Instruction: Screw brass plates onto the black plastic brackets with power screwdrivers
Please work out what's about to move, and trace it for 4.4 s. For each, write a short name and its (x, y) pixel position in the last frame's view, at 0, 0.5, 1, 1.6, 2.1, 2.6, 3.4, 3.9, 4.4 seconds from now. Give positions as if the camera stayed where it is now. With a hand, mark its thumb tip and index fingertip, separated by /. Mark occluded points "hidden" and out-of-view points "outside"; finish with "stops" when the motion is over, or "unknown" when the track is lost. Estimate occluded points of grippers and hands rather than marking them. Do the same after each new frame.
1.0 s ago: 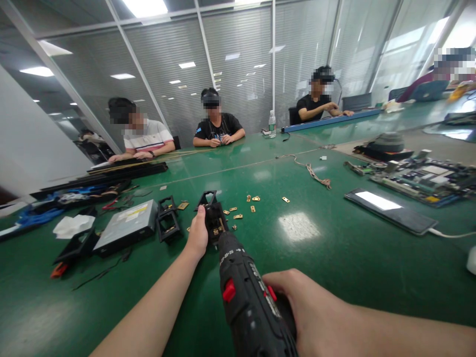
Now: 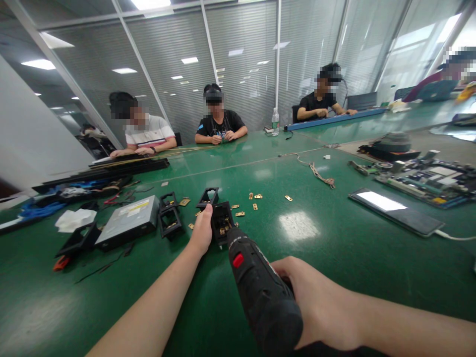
black power screwdriver with red switch: (258, 288) (265, 279) (265, 278) (261, 279) (263, 278) (261, 280) (260, 282) (263, 271) (264, 266)
left hand: (211, 200)/(223, 212) (214, 202)/(220, 213) (226, 219)/(218, 218) (233, 229)/(230, 222) (234, 237)/(225, 230) unknown
right hand: outside/(274, 320) outside/(274, 317) outside/(272, 315) outside/(267, 316) outside/(269, 313) outside/(270, 316) outside/(256, 299) outside/(272, 311) outside/(278, 312)

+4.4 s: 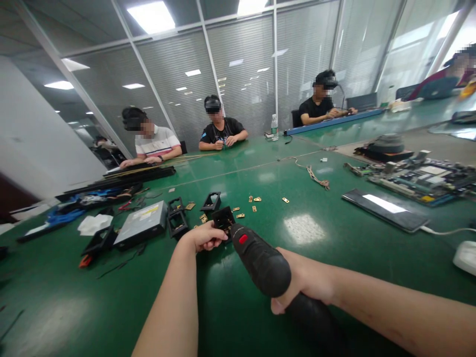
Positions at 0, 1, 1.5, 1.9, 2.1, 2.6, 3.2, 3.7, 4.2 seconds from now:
black power screwdriver with red switch: (258, 258) (266, 260) (263, 257) (263, 256) (262, 260) (263, 260) (263, 269) stops
right hand: (264, 330)/(270, 296) (274, 341)/(259, 294) (268, 330)/(270, 297) (267, 331)/(265, 294) (269, 335)/(260, 290) (272, 341)/(260, 290) (278, 356)/(266, 295) (279, 350)/(259, 294) (274, 352)/(258, 296)

